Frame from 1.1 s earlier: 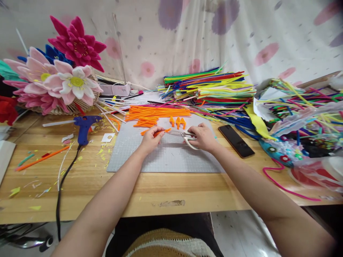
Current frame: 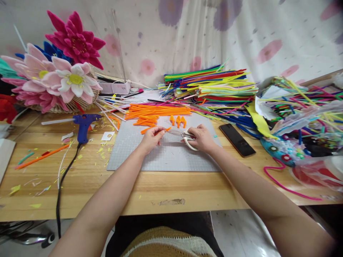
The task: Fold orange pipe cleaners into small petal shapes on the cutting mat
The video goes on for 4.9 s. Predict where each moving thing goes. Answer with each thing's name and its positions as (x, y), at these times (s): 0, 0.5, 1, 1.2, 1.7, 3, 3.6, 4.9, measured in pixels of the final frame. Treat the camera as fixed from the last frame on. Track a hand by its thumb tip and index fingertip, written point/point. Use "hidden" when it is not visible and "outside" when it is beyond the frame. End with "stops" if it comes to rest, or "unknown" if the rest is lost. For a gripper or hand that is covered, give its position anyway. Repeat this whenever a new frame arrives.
left hand: (167, 132)/(166, 130) (167, 132)/(166, 130) (167, 132)/(166, 130) (167, 132)/(166, 130) (167, 136)/(166, 135) (167, 136)/(166, 134) (166, 134)/(165, 133) (166, 137)/(167, 137)

